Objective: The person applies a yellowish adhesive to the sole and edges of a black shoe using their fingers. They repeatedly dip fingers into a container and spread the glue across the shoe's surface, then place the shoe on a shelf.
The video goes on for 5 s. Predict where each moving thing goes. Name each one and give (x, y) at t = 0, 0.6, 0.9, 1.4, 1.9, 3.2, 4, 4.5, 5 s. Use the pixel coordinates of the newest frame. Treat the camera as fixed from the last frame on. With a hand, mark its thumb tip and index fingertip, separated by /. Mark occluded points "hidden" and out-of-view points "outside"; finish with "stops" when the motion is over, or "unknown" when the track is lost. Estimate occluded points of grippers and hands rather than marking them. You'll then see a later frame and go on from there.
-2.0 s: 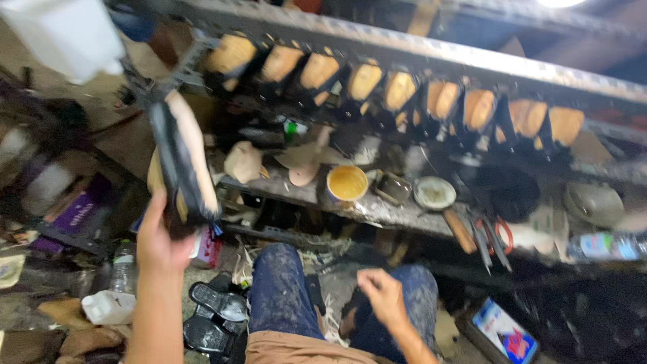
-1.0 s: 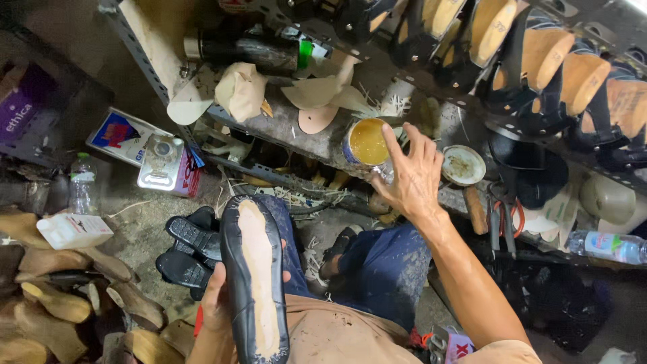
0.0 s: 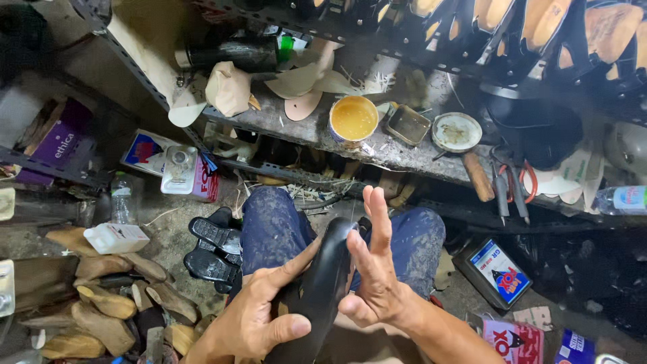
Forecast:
black shoe on a wooden last: (315, 295) (319, 298) (322, 297) (321, 291) (316, 288) (312, 287) (306, 297) (307, 298) (306, 305)
left hand: (304, 326)/(325, 244) (304, 328)/(320, 249) (311, 328)/(328, 249) (306, 319)/(324, 245) (306, 313)/(323, 242) (303, 306)/(317, 236) (303, 280)/(314, 240) (304, 291)/(313, 241) (305, 294)/(315, 243)
right hand: (347, 307)/(351, 240) (382, 303)/(362, 248) (377, 298)/(357, 244) (372, 309)/(351, 260) (363, 294)/(346, 242) (354, 303)/(341, 266) (344, 267)/(340, 225) (344, 282)/(330, 242) (344, 282)/(333, 234)

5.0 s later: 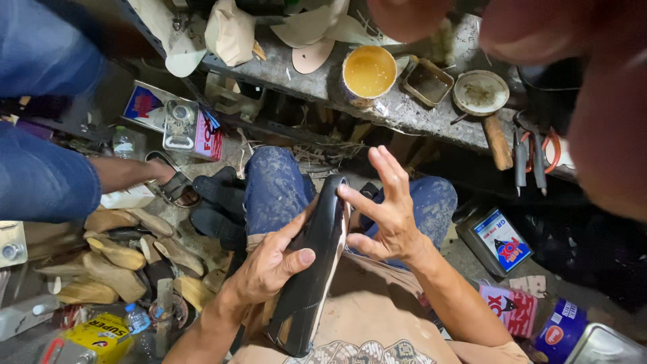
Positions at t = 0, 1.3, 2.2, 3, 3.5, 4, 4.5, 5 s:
left hand: (312, 255)/(322, 204) (314, 261)/(320, 207) (307, 272)/(317, 203) (305, 277)/(312, 204) (304, 278)/(312, 207) (306, 271)/(316, 204) (307, 273)/(316, 206) (306, 266)/(314, 201)
right hand: (352, 245)/(342, 196) (348, 276)/(334, 237) (356, 262)/(337, 213) (357, 275)/(333, 228) (357, 248)/(337, 197) (353, 262)/(336, 216) (344, 253)/(329, 206) (342, 268)/(327, 230)

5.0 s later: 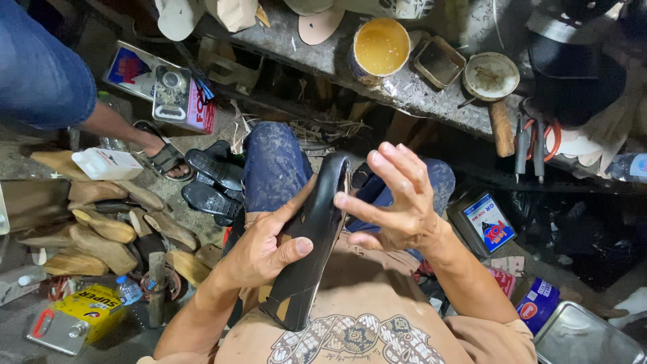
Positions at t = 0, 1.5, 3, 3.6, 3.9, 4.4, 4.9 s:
black shoe on a wooden last: (309, 241) (291, 221) (325, 255) (324, 256) (319, 254) (317, 254) (312, 250)
left hand: (315, 246)/(323, 180) (273, 200)/(291, 169) (323, 237)/(334, 181) (322, 239)/(333, 182) (318, 235)/(329, 181) (313, 233)/(320, 183) (307, 226)/(315, 181)
right hand: (351, 248)/(337, 210) (366, 92)/(379, 43) (382, 263)/(358, 217) (380, 257)/(360, 205) (351, 286)/(342, 257) (361, 278)/(345, 236) (350, 276)/(333, 239)

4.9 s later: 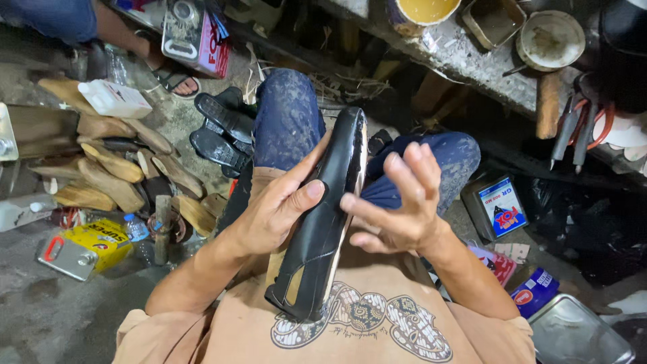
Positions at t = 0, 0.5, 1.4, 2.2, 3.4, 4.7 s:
black shoe on a wooden last: (321, 215) (314, 210) (292, 201) (308, 211) stops
left hand: (319, 189)/(333, 140) (309, 183)/(319, 139) (274, 164)/(291, 132) (300, 185)/(310, 136) (312, 193)/(317, 141) (310, 191)/(317, 138)
right hand: (358, 247)/(345, 206) (357, 276)/(332, 236) (432, 37)/outside (344, 282)/(329, 222) (351, 297)/(333, 255) (357, 296)/(331, 254)

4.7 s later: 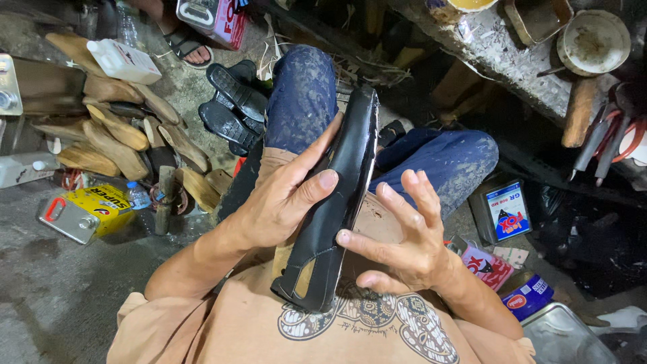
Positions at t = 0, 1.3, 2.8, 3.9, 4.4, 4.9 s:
black shoe on a wooden last: (330, 200) (331, 204) (326, 203) (337, 207) (331, 191) (324, 166)
left hand: (332, 179)/(341, 123) (335, 182)/(345, 127) (324, 175)/(338, 128) (341, 205)/(368, 147) (332, 175)/(353, 122) (315, 138)/(328, 94)
right hand: (366, 289)/(343, 245) (385, 241)/(363, 197) (415, 284)/(363, 276) (439, 163)/(505, 109) (382, 263)/(381, 258) (375, 193)/(414, 141)

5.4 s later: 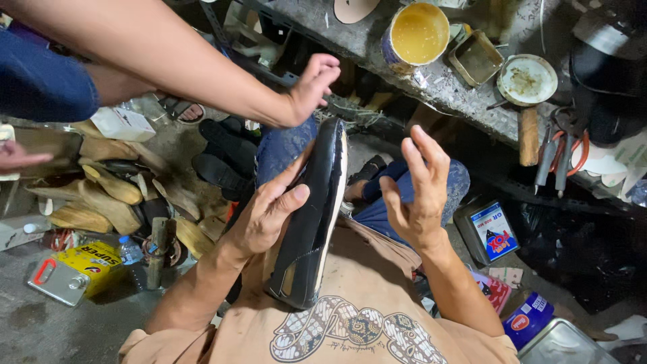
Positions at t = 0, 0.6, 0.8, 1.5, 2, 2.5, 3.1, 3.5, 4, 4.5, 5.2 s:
black shoe on a wooden last: (308, 214) (339, 184) (335, 173) (326, 165) (325, 165) (324, 166) (318, 173) (313, 185) (311, 162) (311, 162) (325, 148)
left hand: (310, 192)/(318, 149) (344, 160)/(347, 136) (336, 148)/(338, 130) (326, 140)/(329, 122) (327, 138)/(330, 122) (325, 140)/(328, 123) (316, 141)/(320, 125) (304, 148)/(314, 123) (301, 133)/(305, 107) (301, 132)/(309, 103) (321, 126)/(316, 103)
right hand: (384, 185)/(407, 147) (416, 105)/(441, 66) (402, 91)/(422, 45) (397, 90)/(424, 39) (370, 163)/(376, 115) (384, 197)/(391, 155) (423, 100)/(452, 55) (399, 78)/(420, 31) (418, 95)/(430, 60) (422, 97)/(432, 64) (351, 238)/(398, 172)

